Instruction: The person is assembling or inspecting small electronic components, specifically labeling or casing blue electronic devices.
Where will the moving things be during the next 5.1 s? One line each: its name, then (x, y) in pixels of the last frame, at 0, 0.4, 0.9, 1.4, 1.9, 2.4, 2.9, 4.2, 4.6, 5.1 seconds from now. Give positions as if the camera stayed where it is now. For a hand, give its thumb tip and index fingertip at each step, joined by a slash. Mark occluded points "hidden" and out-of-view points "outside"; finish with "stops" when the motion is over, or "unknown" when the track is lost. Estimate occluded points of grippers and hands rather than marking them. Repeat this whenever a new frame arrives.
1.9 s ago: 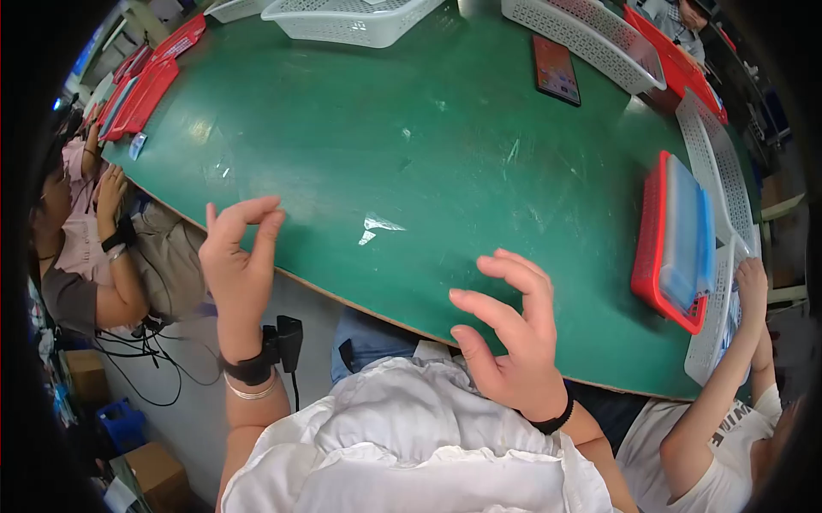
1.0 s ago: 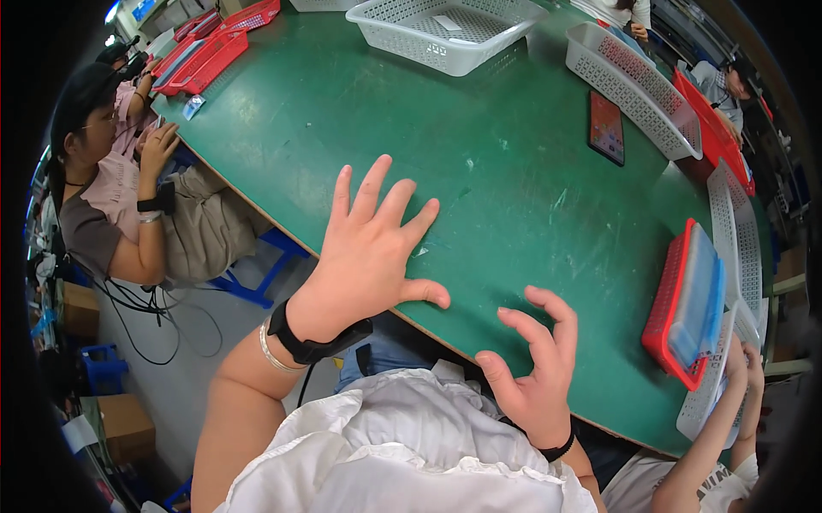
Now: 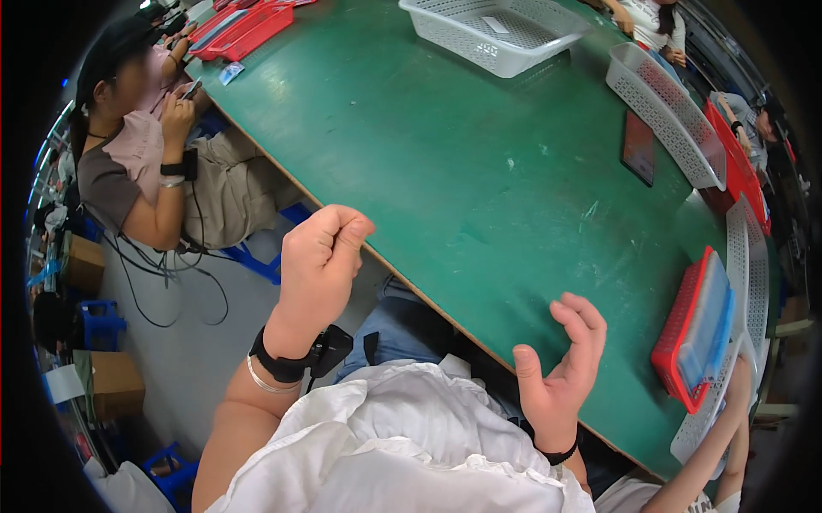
left hand: (359, 218)/(365, 230) (419, 250)/(412, 180) (462, 281)/(437, 186) (373, 318)/(350, 291) (420, 267)/(417, 216) (462, 243)/(461, 188) (458, 249)/(454, 203) (467, 278)/(473, 191) (544, 352)/(499, 159) (370, 391)/(411, 354)
right hand: (515, 345)/(555, 306) (507, 349)/(545, 307) (505, 347)/(539, 307) (504, 350)/(542, 309) (510, 350)/(548, 313) (548, 345)/(599, 301) (646, 145)/(669, 162) (433, 299)/(494, 171) (401, 370)/(490, 194) (402, 378)/(400, 276)

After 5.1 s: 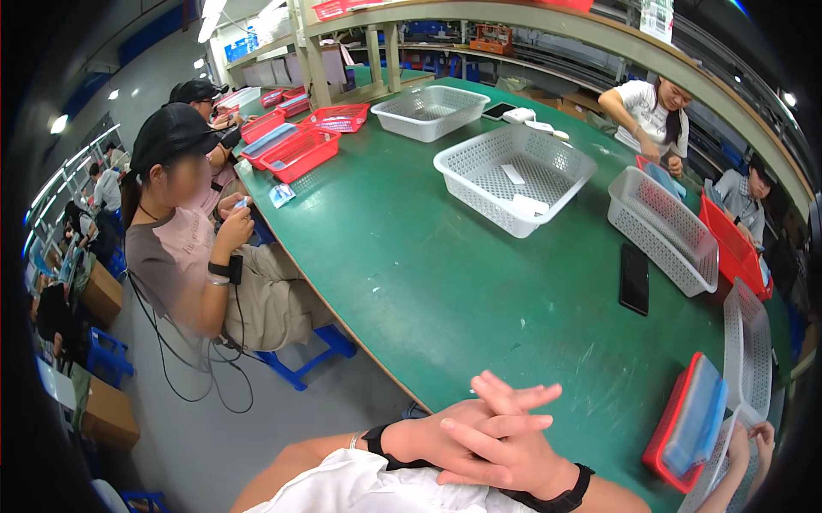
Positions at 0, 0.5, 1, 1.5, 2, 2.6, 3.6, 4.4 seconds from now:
left hand: (416, 488)/(458, 464) (514, 372)/(490, 335) (548, 405)/(544, 355) (515, 430)/(537, 432) (500, 424)/(540, 408) (431, 371)/(423, 296) (466, 352)/(469, 312) (501, 398)/(521, 403)
right hand: (437, 481)/(446, 417) (448, 461)/(457, 402) (450, 445)/(474, 395) (442, 460)/(473, 391) (441, 463)/(471, 378) outside/(631, 496) (593, 465)/(598, 472) (558, 403)/(553, 370)

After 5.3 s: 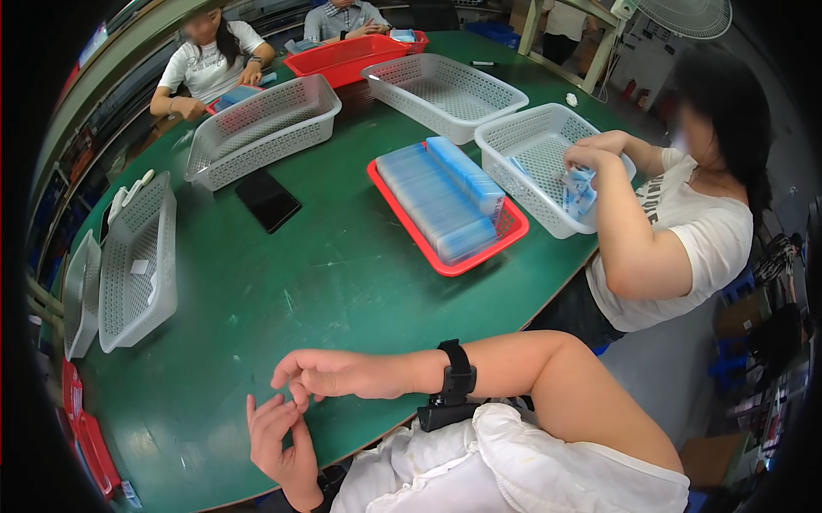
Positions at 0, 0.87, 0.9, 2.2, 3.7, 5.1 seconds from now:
left hand: (293, 416)/(294, 412) (290, 421)/(290, 414) (289, 420)/(288, 413) (301, 401)/(296, 394) (304, 396)/(304, 390) (305, 396)/(304, 389)
right hand: (301, 379)/(278, 386) (311, 397)/(288, 413) (311, 398)/(289, 412) (492, 240)/(482, 220) (492, 228)/(478, 217) (475, 224)/(474, 215)

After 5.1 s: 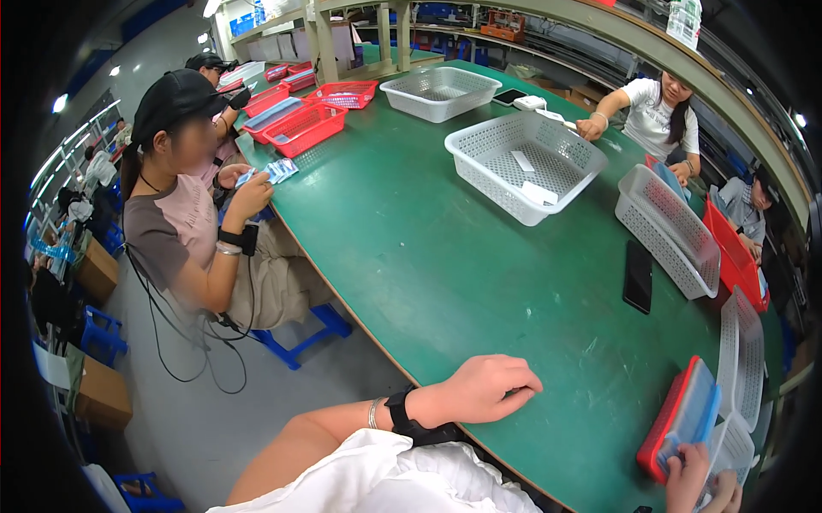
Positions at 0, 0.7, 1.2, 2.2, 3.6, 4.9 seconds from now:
stack of blue LOST MARY label panels: (677, 454) (682, 449) (681, 451) (693, 456) (574, 387) (574, 388)
left hand: (528, 392)/(535, 390) (522, 391)/(530, 389) (524, 394)/(532, 392) (520, 400)/(526, 397) (569, 389)/(575, 354) (553, 396)/(567, 377)
right hand: (676, 457)/(680, 452) (677, 462)/(686, 449) (676, 463)/(688, 449) (689, 466)/(697, 458) (587, 396)/(582, 374) (580, 397)/(588, 374)

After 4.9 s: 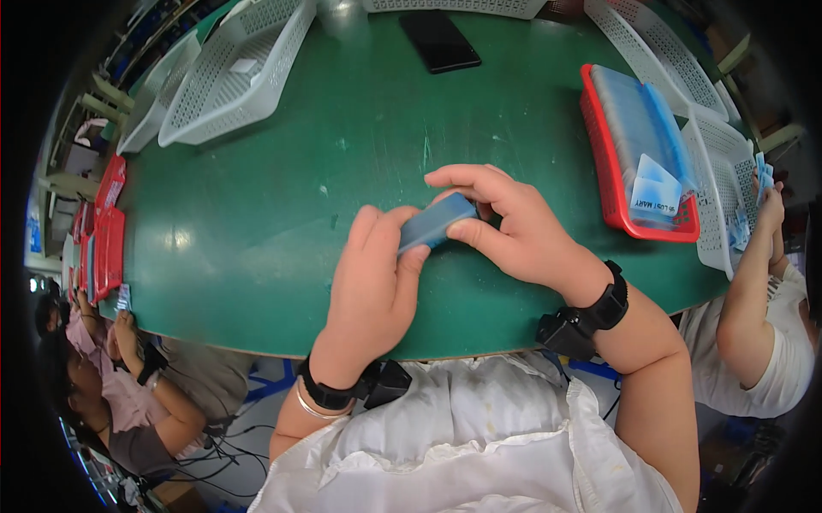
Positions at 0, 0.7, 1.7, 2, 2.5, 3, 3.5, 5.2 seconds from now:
stack of blue LOST MARY label panels: (435, 223) (433, 262) (447, 257) (437, 256) (428, 256) (423, 272) (428, 274) (427, 286)
left hand: (421, 251)/(416, 217) (450, 286)/(456, 269) (458, 287)/(464, 258) (454, 278)/(463, 264) (443, 273)/(460, 270) (420, 286)/(457, 267) (429, 290)/(461, 271) (451, 318)/(414, 230)
right hand: (452, 226)/(436, 194) (448, 263)/(422, 199) (466, 206)/(439, 211) (469, 189)/(430, 207) (456, 205)/(419, 206) (451, 254)/(416, 204) (453, 275)/(417, 226) (424, 313)/(406, 250)

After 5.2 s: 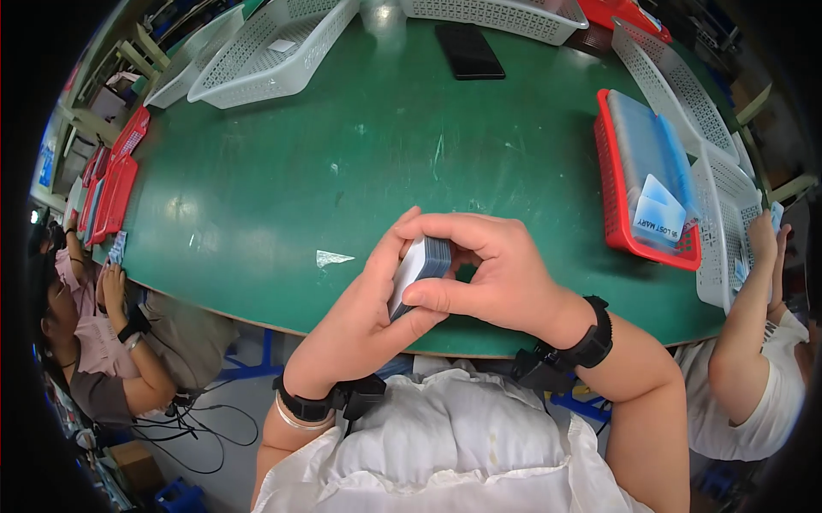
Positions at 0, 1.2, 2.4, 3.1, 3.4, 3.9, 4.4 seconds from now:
stack of blue LOST MARY label panels: (420, 272) (418, 266) (392, 269) (396, 278) (389, 273) (393, 279) (398, 289)
left hand: (439, 310)/(416, 217) (440, 302)/(405, 199) (370, 259)/(414, 244) (411, 293)/(420, 278) (420, 316)/(418, 283) (425, 311)/(431, 294) (416, 283)/(431, 283)
right hand: (413, 297)/(406, 231) (419, 250)/(404, 228) (416, 273)/(390, 214) (418, 285)/(391, 230) (412, 289)/(392, 227) (407, 255)/(392, 234) (415, 256)/(405, 253)

